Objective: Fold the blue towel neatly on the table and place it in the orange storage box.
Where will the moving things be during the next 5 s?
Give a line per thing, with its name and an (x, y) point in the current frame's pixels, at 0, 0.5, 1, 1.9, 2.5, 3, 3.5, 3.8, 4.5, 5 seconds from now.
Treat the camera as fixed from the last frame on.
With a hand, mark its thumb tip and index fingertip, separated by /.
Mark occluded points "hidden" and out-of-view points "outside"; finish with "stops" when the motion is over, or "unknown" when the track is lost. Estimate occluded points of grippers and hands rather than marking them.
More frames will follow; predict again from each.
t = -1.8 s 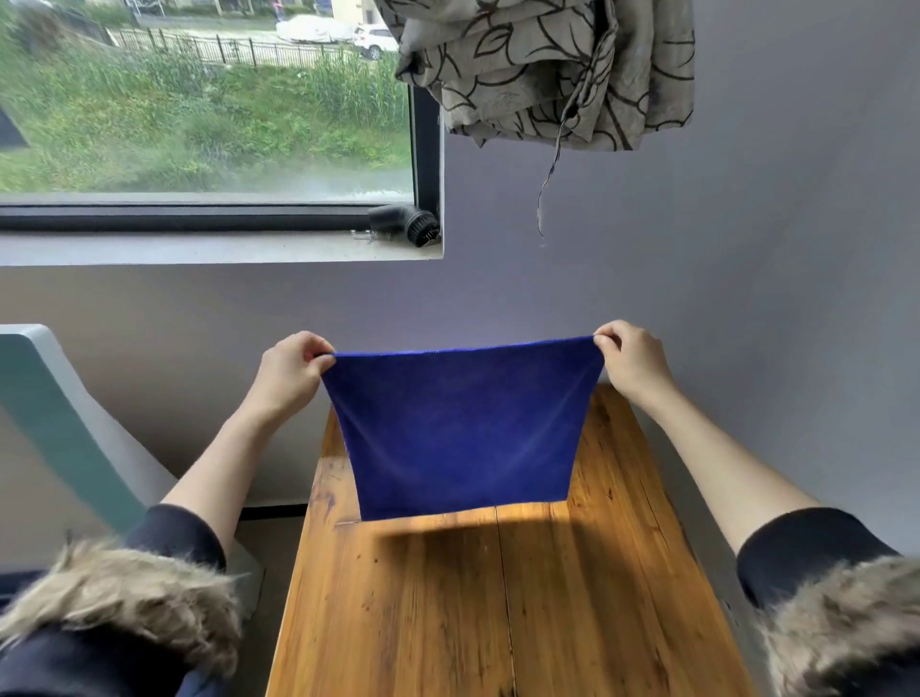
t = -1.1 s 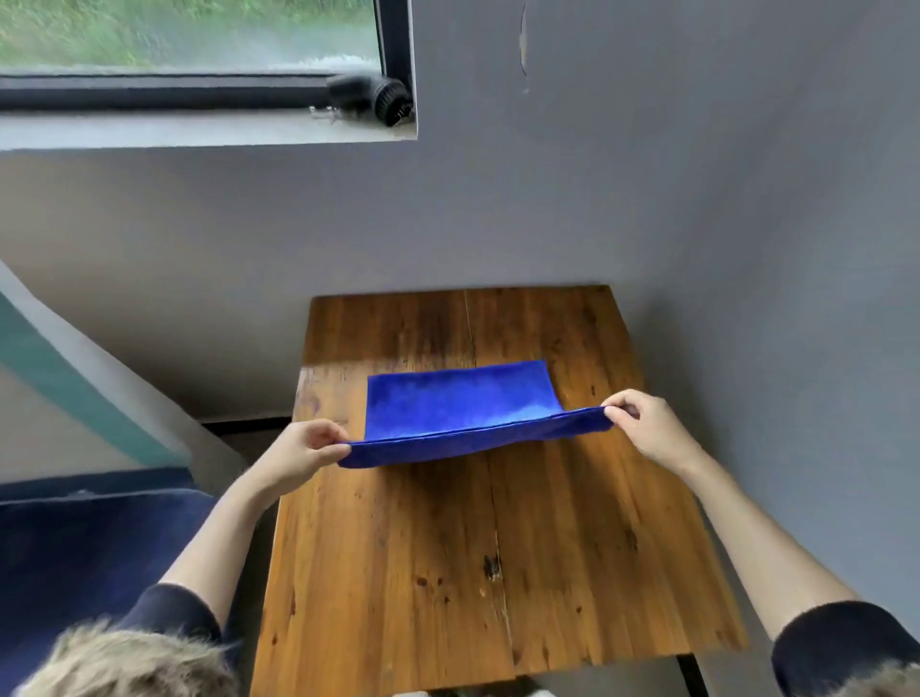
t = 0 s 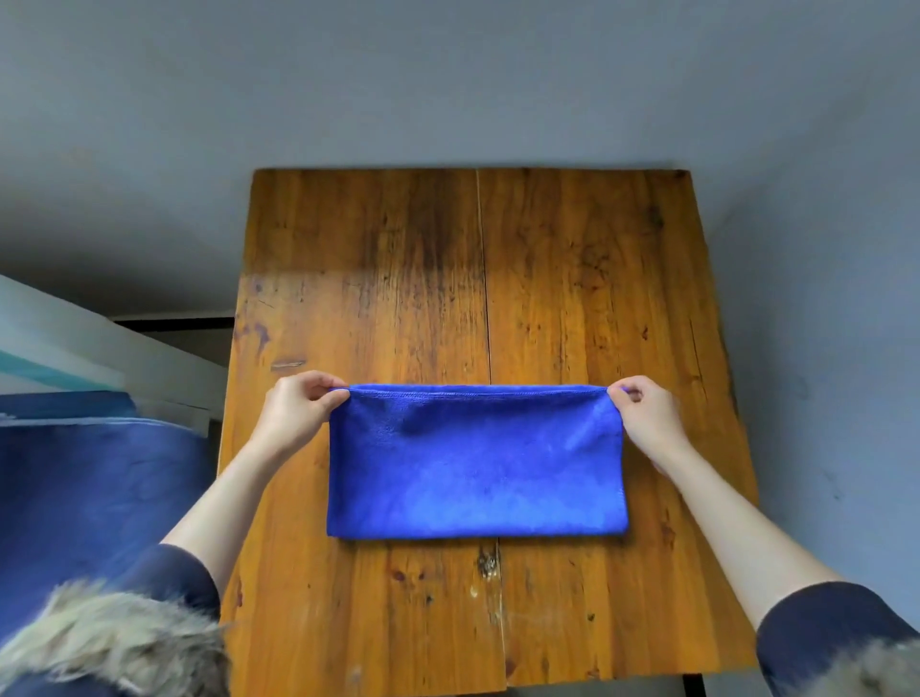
blue towel: (477, 463) (476, 457) (473, 453) (475, 453) (449, 442) (429, 436) (493, 459) (506, 446) (520, 448) (516, 442)
left hand: (344, 389)/(349, 389) (349, 381)/(349, 379) (448, 456)/(448, 414) (338, 458)/(326, 452) (320, 420)/(316, 419) (307, 403)/(319, 397) (465, 422)/(472, 403) (534, 439)/(535, 419) (521, 447)/(537, 426) (525, 460)/(516, 417)
right hand: (614, 388)/(606, 390) (600, 382)/(598, 384) (480, 446)/(489, 406) (460, 480)/(469, 436) (428, 463)/(448, 414) (421, 467)/(439, 414) (543, 484)/(535, 466) (582, 489)/(566, 482) (569, 470)/(565, 472) (575, 435)/(577, 439)

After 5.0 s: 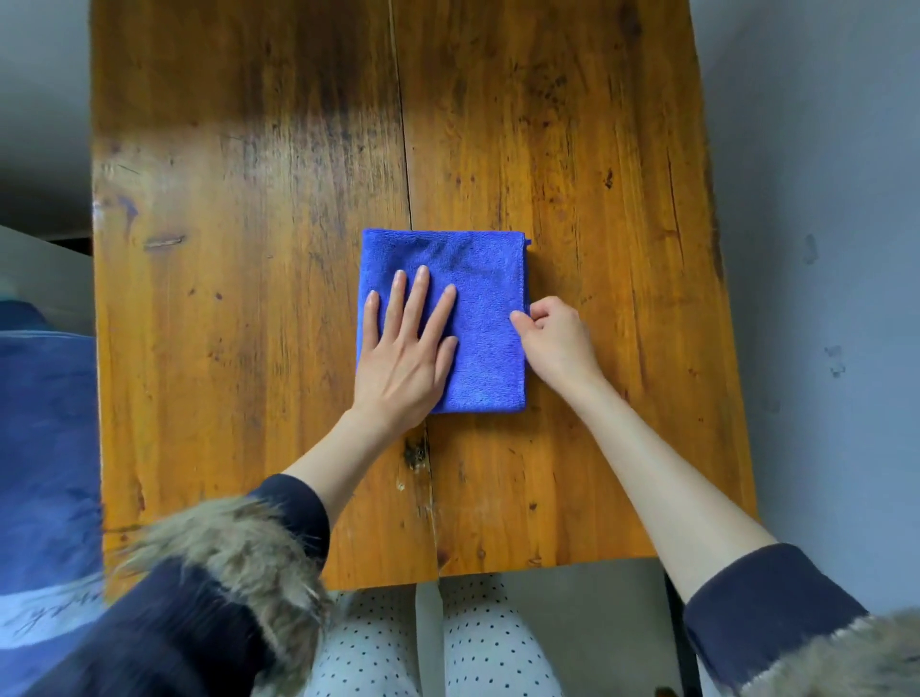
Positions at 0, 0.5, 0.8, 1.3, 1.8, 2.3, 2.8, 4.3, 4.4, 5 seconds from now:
blue towel: (444, 320) (443, 322) (446, 323) (441, 323) (441, 326) (420, 350) (92, 498) outside outside outside
left hand: (452, 339)/(443, 291) (435, 297)/(431, 245) (439, 302)/(434, 247) (351, 307)/(341, 273) (381, 325)/(371, 298) (352, 357)/(345, 330) (16, 552)/outside outside outside outside
right hand: (515, 309)/(520, 315) (468, 305)/(495, 250) (468, 305)/(496, 256) (525, 317)/(542, 301) (507, 310)/(507, 334) (483, 331)/(477, 318) (195, 413)/(158, 386) outside outside outside

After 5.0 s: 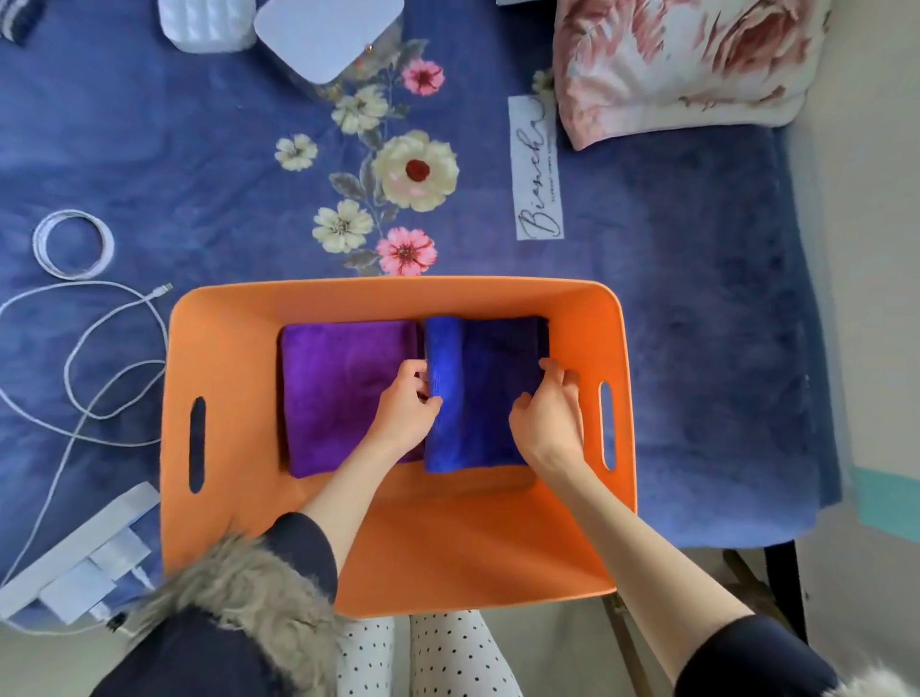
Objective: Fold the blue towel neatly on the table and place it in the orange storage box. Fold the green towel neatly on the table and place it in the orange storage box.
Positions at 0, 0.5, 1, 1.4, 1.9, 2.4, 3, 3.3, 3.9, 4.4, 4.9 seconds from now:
left hand: (437, 396)/(432, 369) (459, 445)/(458, 348) (462, 421)/(458, 349) (472, 392)/(473, 322) outside unknown
right hand: (532, 395)/(546, 357) (512, 424)/(506, 338) (502, 414)/(507, 346) (575, 450)/(625, 390) outside unknown

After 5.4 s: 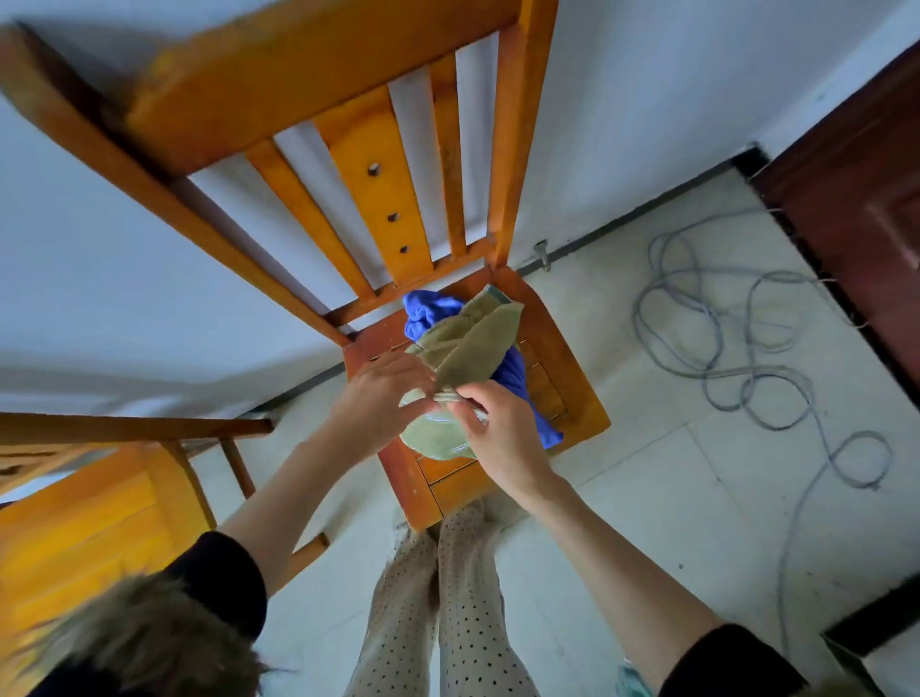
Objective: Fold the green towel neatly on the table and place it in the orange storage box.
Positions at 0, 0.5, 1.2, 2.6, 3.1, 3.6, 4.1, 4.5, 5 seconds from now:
green striped towel: (460, 371) (385, 406) (327, 342) outside hidden outside outside outside outside
left hand: (437, 398)/(436, 387) (342, 304)/(345, 310) (4, 186)/outside unknown
right hand: (452, 397)/(451, 386) (384, 326)/(401, 358) (358, 249)/(374, 263) unknown

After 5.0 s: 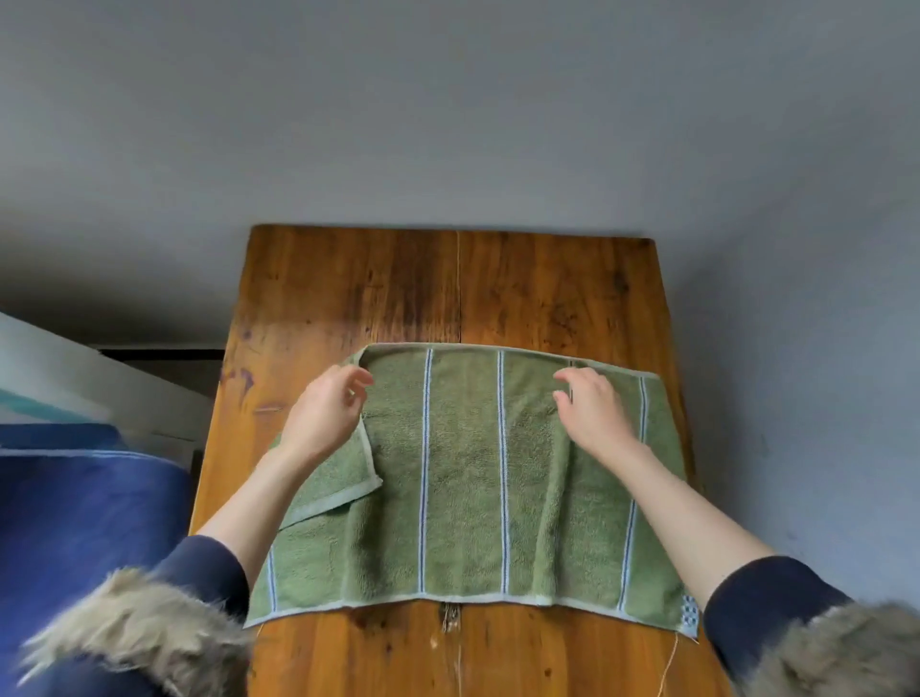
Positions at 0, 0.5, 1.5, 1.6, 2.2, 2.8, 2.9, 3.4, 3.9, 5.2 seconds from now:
green striped towel: (471, 481) (455, 474) (405, 462) (406, 462) (420, 471) (439, 474) (447, 476) (450, 473) (454, 477) (419, 491)
left hand: (360, 386)/(370, 379) (332, 501)/(330, 483) (306, 443)/(304, 371) (306, 446)/(305, 368) (393, 505)/(393, 437) (551, 573)/(547, 496) (553, 580)/(546, 495) (565, 558)/(547, 496) (611, 532)/(589, 513) (485, 542)/(479, 545)
right hand: (559, 388)/(556, 370) (406, 506)/(424, 445) (311, 551)/(336, 455) (311, 552)/(337, 455) (477, 513)/(497, 474) (676, 560)/(675, 530) (706, 557)/(709, 537) (708, 559)/(719, 560) (627, 568)/(606, 546) (601, 346)/(598, 349)

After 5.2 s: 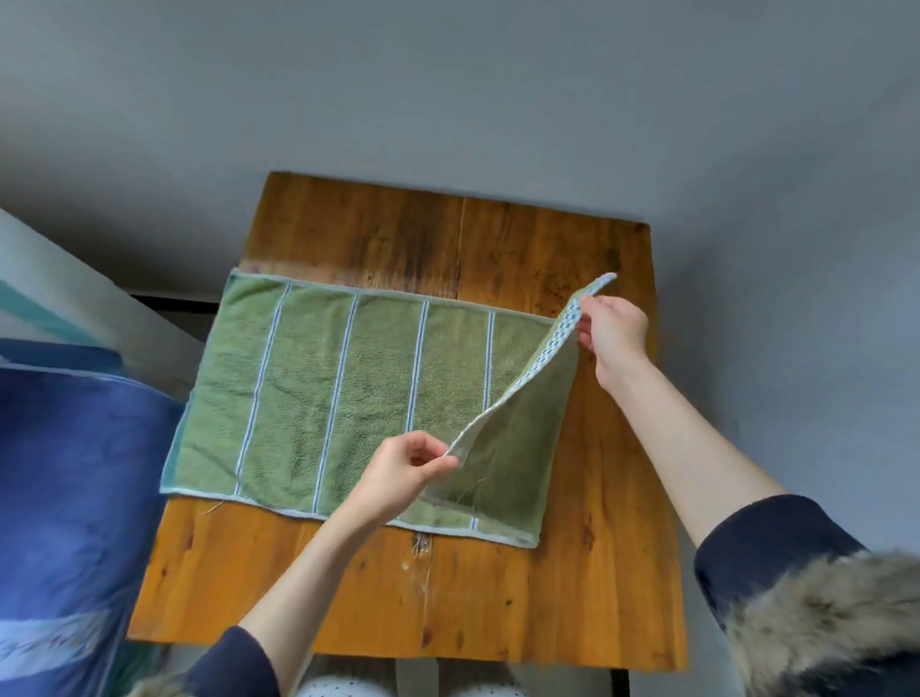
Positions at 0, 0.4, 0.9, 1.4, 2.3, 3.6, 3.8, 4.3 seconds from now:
green striped towel: (402, 410) (296, 398) (264, 402) (319, 393) (414, 488) stops
left hand: (459, 458)/(453, 462) (264, 429)/(244, 433) (157, 452)/(158, 453) (243, 462)/(240, 420) (352, 432)/(371, 418) (310, 386)/(301, 381) (317, 371)/(304, 361) (315, 374)/(307, 370)
right hand: (583, 296)/(580, 299) (388, 216)/(391, 220) (222, 264)/(219, 266) (367, 404)/(375, 349) (478, 517)/(479, 536) (506, 373)/(519, 357) (512, 371)/(521, 357) (509, 367)/(511, 367)

